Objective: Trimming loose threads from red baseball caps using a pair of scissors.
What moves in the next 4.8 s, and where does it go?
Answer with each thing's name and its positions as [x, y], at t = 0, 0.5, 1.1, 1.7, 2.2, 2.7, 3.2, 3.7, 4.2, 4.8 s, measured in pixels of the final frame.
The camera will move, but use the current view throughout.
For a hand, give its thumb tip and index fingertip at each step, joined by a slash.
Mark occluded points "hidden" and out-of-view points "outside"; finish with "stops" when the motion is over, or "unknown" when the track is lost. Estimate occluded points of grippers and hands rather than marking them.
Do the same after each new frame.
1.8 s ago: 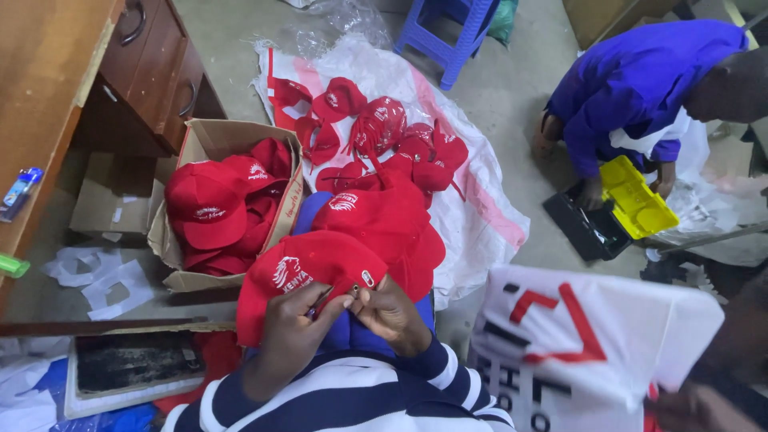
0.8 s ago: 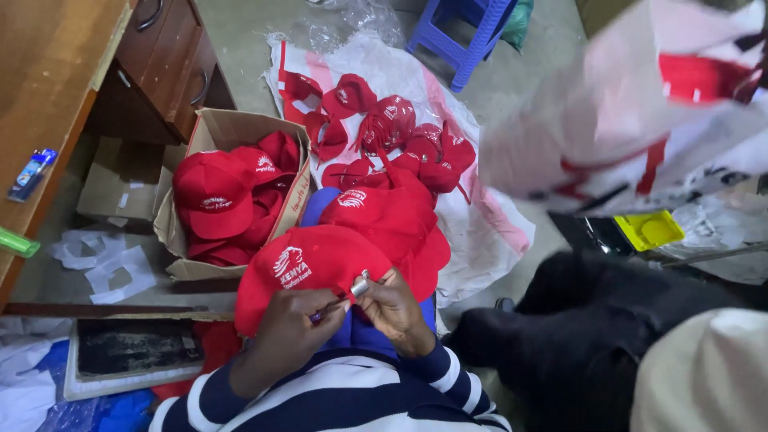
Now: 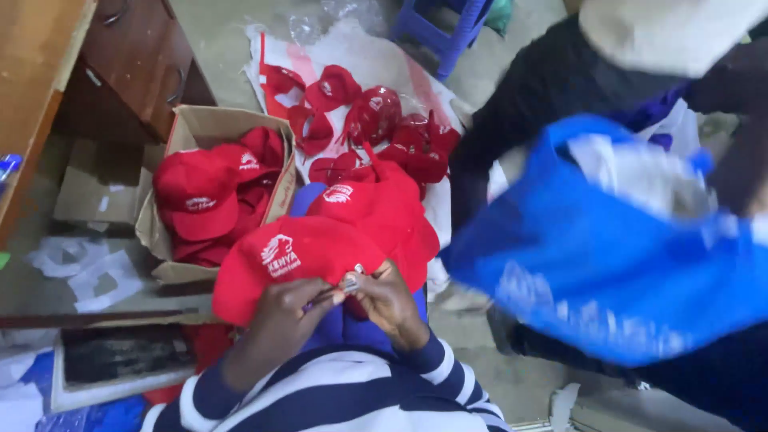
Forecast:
red baseball cap with white logos: [295, 260] [305, 264] [301, 265] [294, 274] [292, 295] [293, 283] [269, 353] [257, 275] [281, 275] [198, 244]
small purple thread scissors: [314, 304] [315, 308] [323, 298] [316, 288] [303, 278] [305, 284] [230, 272] [172, 262] [197, 257] [275, 253]
left hand: [336, 301]/[333, 305] [335, 308]/[331, 295] [335, 307]/[342, 280] [340, 289]/[326, 289] [336, 275]/[324, 288] [331, 287]/[325, 285] [277, 252]/[296, 233] [187, 240]/[186, 240] [212, 250]/[208, 240] [196, 266]/[196, 259]
right hand: [348, 280]/[357, 274] [344, 282]/[347, 277] [336, 287]/[332, 275] [323, 297]/[320, 295] [326, 297]/[335, 309] [345, 289]/[338, 288] [325, 361]/[322, 359] [330, 262]/[336, 226] [313, 296]/[303, 280] [370, 288]/[358, 289]

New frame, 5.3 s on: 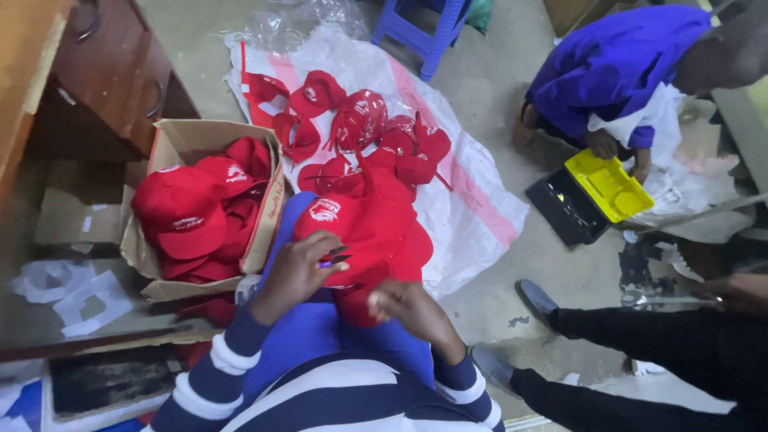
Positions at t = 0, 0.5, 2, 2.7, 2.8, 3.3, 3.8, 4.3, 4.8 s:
red baseball cap with white logos: [358, 242] [352, 250] [340, 257] [338, 271] [341, 268] [342, 245] [377, 230] [367, 236] [360, 270]
small purple thread scissors: [331, 258] [316, 265] [331, 309] [294, 215] [288, 220] [295, 235] [306, 259] [275, 232] [251, 211]
left hand: [348, 268]/[346, 247] [329, 269]/[333, 258] [347, 301]/[353, 293] [308, 210]/[295, 235] [301, 210]/[292, 231] [274, 174]/[279, 191] [343, 243]/[366, 241] [302, 222]/[309, 187] [273, 203]/[288, 211]
right hand: [370, 303]/[375, 308] [379, 269]/[369, 264] [387, 259]/[384, 263] [387, 256]/[386, 259] [391, 249]/[392, 251] [401, 266]/[379, 266] [425, 261]/[398, 237] [425, 282]/[403, 246] [412, 276]/[391, 245]

